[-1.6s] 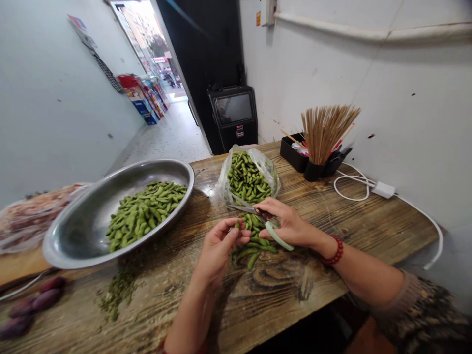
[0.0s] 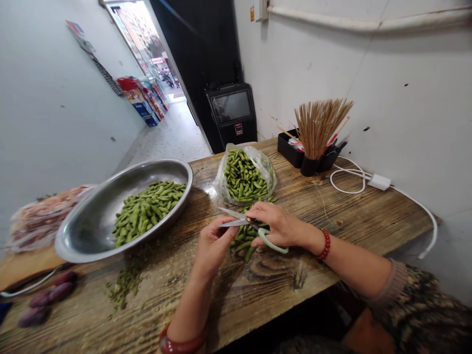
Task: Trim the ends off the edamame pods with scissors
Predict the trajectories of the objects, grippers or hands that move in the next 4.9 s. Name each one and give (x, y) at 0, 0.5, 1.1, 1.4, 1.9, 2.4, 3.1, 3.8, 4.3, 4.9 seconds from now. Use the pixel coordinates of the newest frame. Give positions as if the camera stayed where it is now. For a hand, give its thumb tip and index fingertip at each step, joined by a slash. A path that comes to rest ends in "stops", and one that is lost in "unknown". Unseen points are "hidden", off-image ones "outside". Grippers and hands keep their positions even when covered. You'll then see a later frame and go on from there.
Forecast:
scissors with pale green handles: (252, 222) (254, 223) (254, 219) (254, 213) (249, 220) (250, 219) (249, 222) (256, 214) (258, 211) (256, 214)
green edamame pod: (230, 227) (231, 226) (227, 225) (223, 221) (227, 224) (226, 221) (230, 227) (228, 222) hidden hidden
left hand: (240, 226)/(241, 223) (240, 227)/(240, 224) (236, 225)/(234, 224) (225, 220)/(220, 219) (232, 224)/(231, 217) (228, 222)/(226, 216) (237, 224)/(238, 220) (229, 223)/(230, 218) (231, 232)/(237, 230) (229, 222)/(232, 222)
right hand: (253, 249)/(244, 219) (254, 246)/(245, 221) (254, 240)/(245, 214) (252, 236)/(245, 207) (251, 242)/(240, 214) (250, 241)/(242, 212) (250, 247)/(239, 217) (253, 231)/(246, 209) (254, 226)/(248, 205) (252, 232)/(247, 211)

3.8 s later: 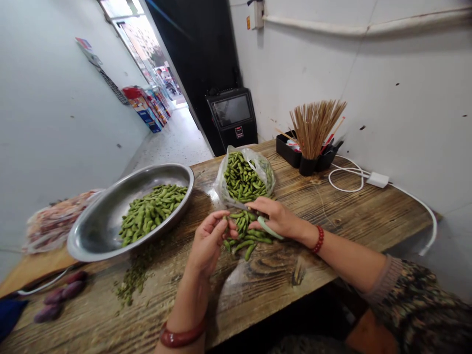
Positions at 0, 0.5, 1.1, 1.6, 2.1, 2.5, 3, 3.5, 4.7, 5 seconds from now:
scissors with pale green handles: (254, 212) (256, 209) (254, 212) (249, 222) (250, 221) (253, 214) (249, 219) (250, 220) (255, 212) (255, 212)
green edamame pod: hidden hidden hidden hidden hidden hidden hidden hidden (238, 239) (233, 230)
left hand: (228, 221)/(229, 216) (230, 230)/(236, 229) (228, 221)/(231, 220) (235, 223)/(235, 220) (238, 225)/(237, 224) (227, 219)/(225, 218) (228, 221)/(225, 217) (236, 223)/(233, 222) (239, 241)/(240, 240) (233, 232)/(234, 233)
right hand: (251, 229)/(244, 208) (252, 224)/(246, 204) (251, 230)/(245, 210) (251, 246)/(238, 217) (252, 241)/(241, 218) (251, 234)/(244, 212) (251, 240)/(240, 215) (251, 242)/(239, 217) (251, 228)/(245, 208) (251, 229)/(246, 208)

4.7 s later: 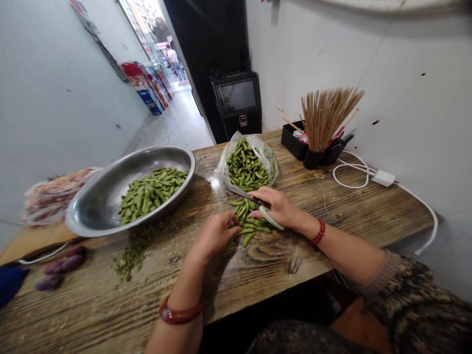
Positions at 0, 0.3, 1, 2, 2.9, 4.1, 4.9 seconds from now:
scissors with pale green handles: (257, 202) (256, 202) (256, 202) (251, 211) (253, 204) (250, 209) (254, 204)
green edamame pod: (237, 227) (232, 218) (222, 211) (230, 211) (221, 207) (231, 211) (223, 203)
left hand: (238, 229)/(238, 228) (232, 220)/(233, 221) (231, 211)/(227, 214) (236, 212)/(236, 213) (227, 205)/(223, 207) (239, 209)/(239, 210) (223, 205)/(225, 202)
right hand: (252, 217)/(247, 197) (251, 217)/(247, 197) (251, 219)/(246, 198) (250, 231)/(241, 209) (251, 223)/(245, 202) (250, 231)/(240, 205) (251, 222)/(244, 201)

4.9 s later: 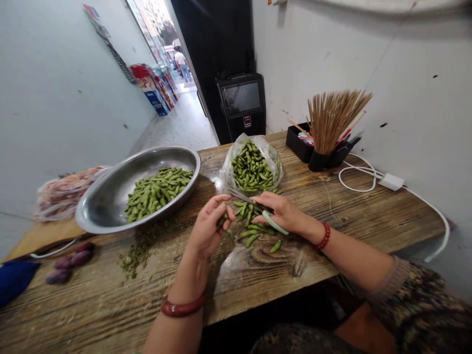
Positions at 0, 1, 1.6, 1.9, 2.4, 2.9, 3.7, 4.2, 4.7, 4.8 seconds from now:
green edamame pod: hidden (229, 218) (226, 205) (228, 207) (232, 211) (226, 207) (232, 212) (232, 213) (232, 207) (217, 209)
left hand: (227, 205)/(230, 203) (230, 220)/(229, 222) (230, 209)/(229, 203) (234, 209)/(232, 208) (240, 212)/(241, 211) (234, 208)/(230, 208) (238, 211)/(235, 211) (238, 211)/(236, 213) (229, 207)/(227, 207) (220, 203)/(219, 207)
right hand: (255, 223)/(248, 202) (255, 221)/(251, 202) (255, 223)/(250, 202) (255, 229)/(248, 203) (255, 229)/(246, 206) (254, 224)/(249, 204) (253, 234)/(244, 207) (254, 231)/(244, 209) (255, 227)/(247, 205) (255, 225)/(249, 203)

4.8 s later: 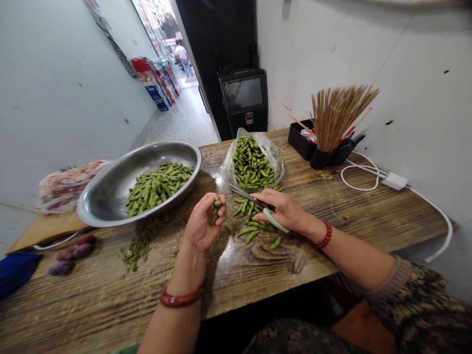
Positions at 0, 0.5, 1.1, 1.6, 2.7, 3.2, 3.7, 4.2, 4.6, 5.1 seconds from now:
green edamame pod: (228, 228) (230, 227) (229, 207) (230, 205) (233, 209) (227, 202) (230, 206) (232, 208) stops
left hand: (220, 198)/(219, 203) (230, 229)/(235, 226) (234, 211)/(233, 206) (236, 208)/(233, 204) (241, 211)/(240, 209) (234, 203)/(230, 206) (236, 206)/(234, 203) (238, 208)/(238, 209) stops

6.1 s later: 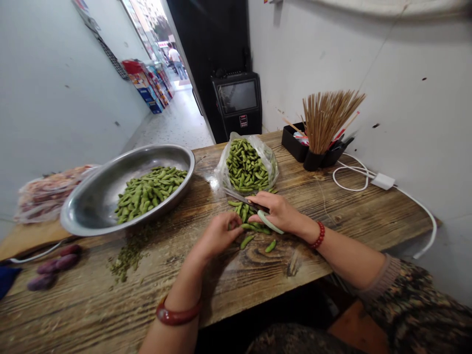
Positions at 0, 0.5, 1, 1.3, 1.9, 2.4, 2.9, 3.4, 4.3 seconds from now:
green edamame pod: (243, 227) (226, 207) (228, 211) (228, 212) (229, 211) (217, 204) (222, 204) (226, 205) hidden
left hand: (242, 230)/(241, 230) (231, 209)/(231, 207) (235, 211)/(234, 209) (236, 211)/(235, 210) (236, 213)/(236, 211) (225, 206)/(218, 205) (225, 206)/(218, 204) (228, 208)/(222, 211) (247, 232)/(243, 233)
right hand: (251, 221)/(245, 201) (250, 227)/(243, 203) (249, 232)/(239, 207) (248, 233)/(240, 207) (249, 231)/(239, 209) (249, 226)/(243, 202) (249, 231)/(241, 205) (248, 227)/(241, 204) (250, 223)/(245, 201)

